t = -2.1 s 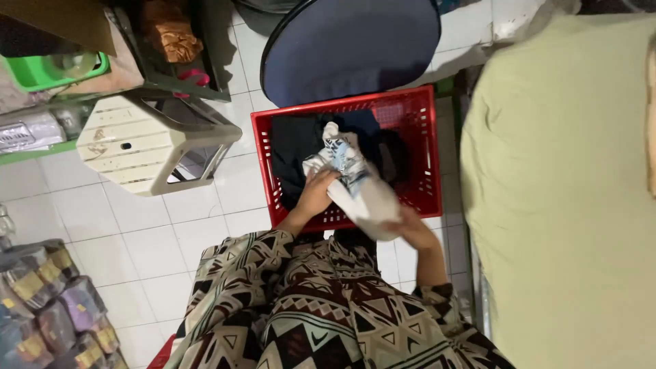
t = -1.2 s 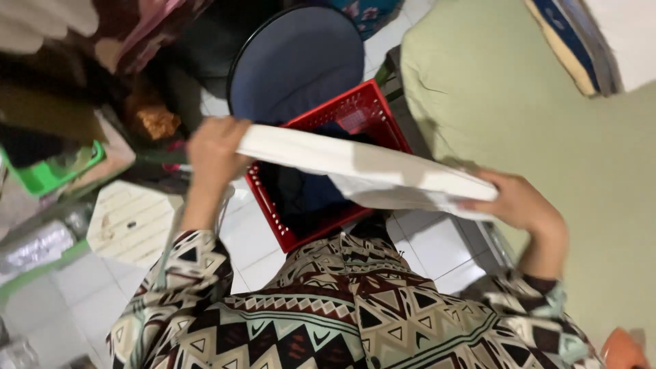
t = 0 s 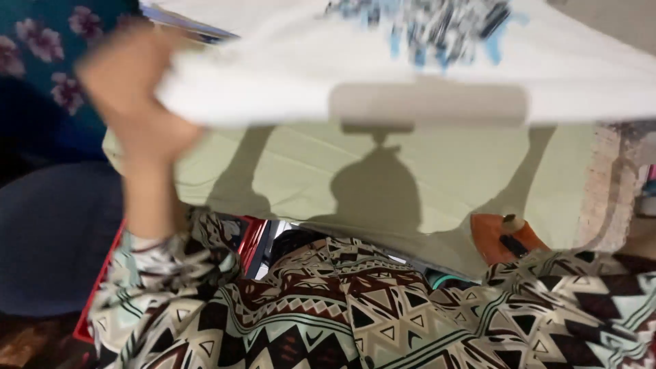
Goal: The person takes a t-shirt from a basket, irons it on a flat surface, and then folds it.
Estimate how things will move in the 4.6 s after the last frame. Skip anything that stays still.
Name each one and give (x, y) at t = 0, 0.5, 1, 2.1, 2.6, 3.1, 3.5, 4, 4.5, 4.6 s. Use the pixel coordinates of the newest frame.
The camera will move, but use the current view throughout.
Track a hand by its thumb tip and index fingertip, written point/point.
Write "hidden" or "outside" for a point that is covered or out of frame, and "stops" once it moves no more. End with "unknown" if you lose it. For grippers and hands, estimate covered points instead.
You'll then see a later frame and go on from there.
white printed t-shirt: (400, 62) (373, 119) (323, 126) (336, 156) (318, 157) (310, 208) (317, 215) (354, 129) (363, 120) (351, 147)
orange steam iron: (502, 239) (484, 244) (479, 228) stops
left hand: (252, 105)/(242, 86) (274, 192)/(285, 174) (223, 179)/(210, 187) (300, 210)/(298, 207) (249, 186)/(242, 181) (198, 200)/(191, 194) (237, 225)/(238, 220) (153, 58)/(170, 51) (159, 105)/(176, 108) (189, 158)/(196, 155)

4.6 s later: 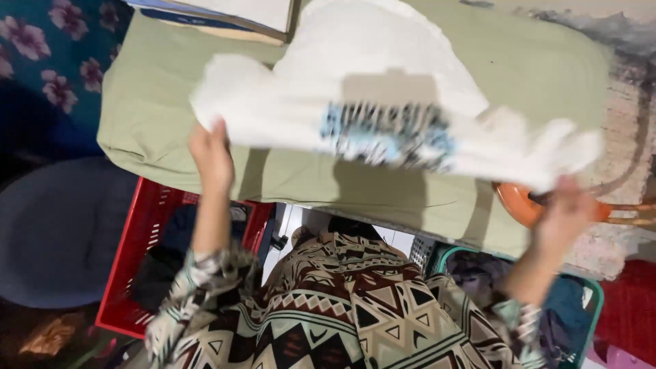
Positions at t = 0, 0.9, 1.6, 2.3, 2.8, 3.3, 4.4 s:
white printed t-shirt: (384, 113) (363, 139) (373, 152) (413, 214) (382, 116) (373, 144) (379, 136)
left hand: (218, 126)/(225, 123) (283, 167)/(277, 160) (278, 209)/(275, 206) (260, 138)/(276, 125) (274, 121)/(270, 123) (277, 157)/(284, 157) (290, 177)/(286, 174)
right hand: (564, 180)/(554, 181) (462, 192)/(458, 182) (471, 247)/(468, 235) unknown

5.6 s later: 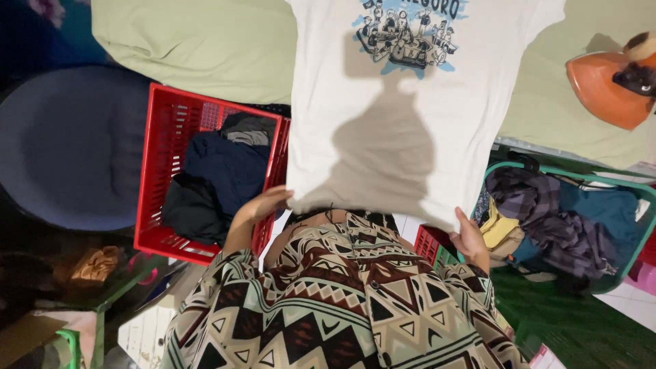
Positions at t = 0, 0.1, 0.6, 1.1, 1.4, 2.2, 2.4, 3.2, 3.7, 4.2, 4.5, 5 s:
white printed t-shirt: (395, 97) (397, 101) (377, 55) (379, 106) (372, 109) (410, 129) (393, 57) (437, 82) (478, 1) (451, 23) (386, 122) (376, 134)
left hand: (292, 193)/(296, 189) (284, 198)/(287, 195) (251, 83)/(254, 87) (276, 89)/(285, 96) (279, 108)/(282, 114) (212, 95)/(222, 83) (163, 28)/(171, 26) outside outside (166, 64)/(181, 58) (249, 169)/(261, 168) (238, 127)/(236, 122)
right hand: (461, 214)/(455, 215) (466, 214)/(459, 222) (483, 120)/(480, 122) (490, 117)/(492, 131) (478, 124)/(484, 133) outside outside outside unknown

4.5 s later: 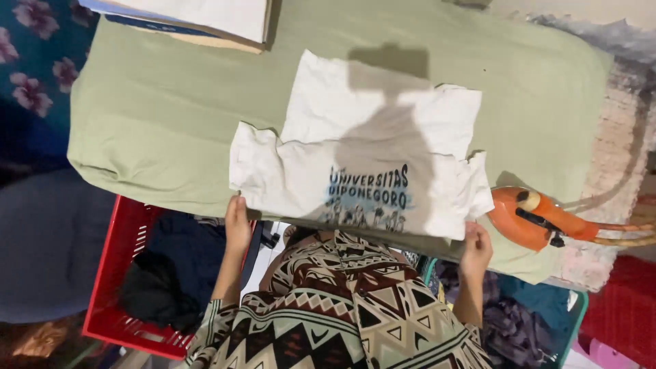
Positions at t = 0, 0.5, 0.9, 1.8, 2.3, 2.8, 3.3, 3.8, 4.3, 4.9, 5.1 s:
white printed t-shirt: (367, 164) (358, 174) (362, 175) (361, 171) (360, 170) (355, 173) (361, 172) (364, 167) (346, 167) (267, 287) (262, 276)
orange steam iron: (524, 217) (524, 217) (524, 217) (521, 218) (460, 147) (313, 100) (540, 170) (546, 185) stops
left hand: (237, 196)/(249, 197) (233, 157)/(231, 152) (282, 81)/(281, 82) (276, 79)/(275, 75) (278, 77)/(278, 78) (281, 182)/(282, 181) (306, 190)/(301, 170) (295, 184)/(295, 173) (205, 243)/(209, 238) outside outside
right hand: (474, 225)/(473, 224) (467, 208)/(468, 209) (472, 130)/(474, 132) (528, 237)/(537, 214) (469, 156)/(487, 155) (316, 102)/(334, 92) (542, 179)/(576, 157) (444, 207)/(444, 185) (430, 207)/(420, 198) (396, 177)/(380, 171) (421, 150)/(415, 147)

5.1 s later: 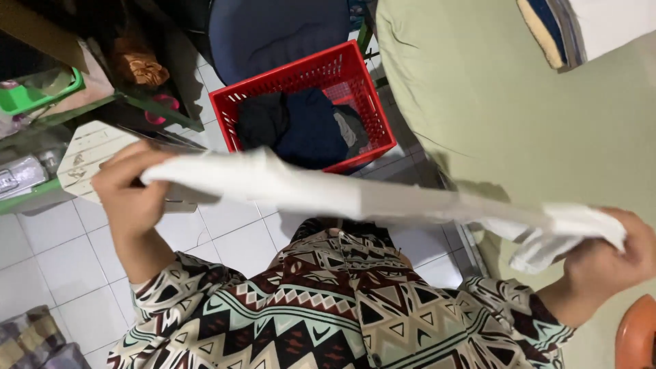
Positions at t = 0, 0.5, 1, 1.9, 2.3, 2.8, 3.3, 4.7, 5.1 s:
white printed t-shirt: (369, 197) (361, 201) (359, 207) (374, 215) (334, 215) (503, 320) (531, 99) (526, 151) (518, 153)
left hand: (183, 177)/(185, 158) (201, 184)/(205, 175) (192, 221)/(189, 203) (179, 220)/(198, 201) (183, 202)/(199, 191) (387, 288)/(415, 288) (396, 81)/(393, 79) (394, 119)/(386, 113) (433, 61)/(428, 46)
right hand: (602, 218)/(594, 208) (556, 210)/(549, 199) (561, 177)/(556, 167) (568, 228)/(567, 186) (546, 302)/(540, 285) unknown

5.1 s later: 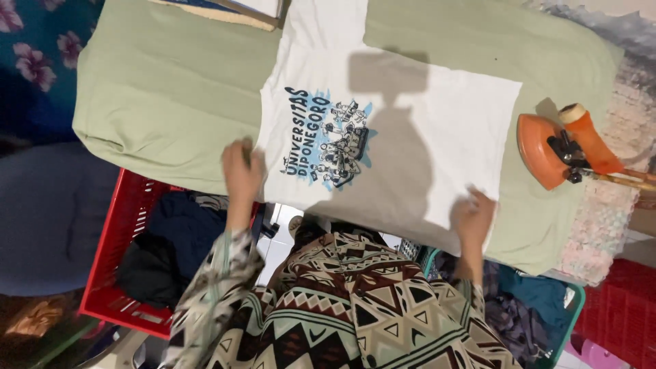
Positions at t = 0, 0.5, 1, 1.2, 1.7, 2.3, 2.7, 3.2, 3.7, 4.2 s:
white printed t-shirt: (379, 144) (362, 143) (358, 144) (358, 144) (368, 141) (360, 141) (356, 144) (366, 142) (355, 139) (373, 130)
orange steam iron: (559, 149) (559, 149) (559, 149) (559, 149) (559, 149) (548, 167) (535, 154) (426, 96) (485, 131) (330, 85)
left hand: (256, 151)/(247, 145) (237, 108)/(235, 106) (246, 75)/(237, 65) (313, 22)/outside outside (319, 37)/(320, 11) (240, 104)/(226, 97) (249, 97)/(251, 95) (251, 100)/(242, 93) (280, 155)/(263, 128)
right hand: (465, 202)/(470, 192) (424, 176)/(427, 161) (461, 129)/(457, 135) (515, 72)/(523, 78) (534, 61)/(548, 72) (550, 167)/(565, 156) (538, 148)/(557, 155) (429, 79)/(447, 85) (491, 110)/(504, 127) (327, 64)/(346, 65)

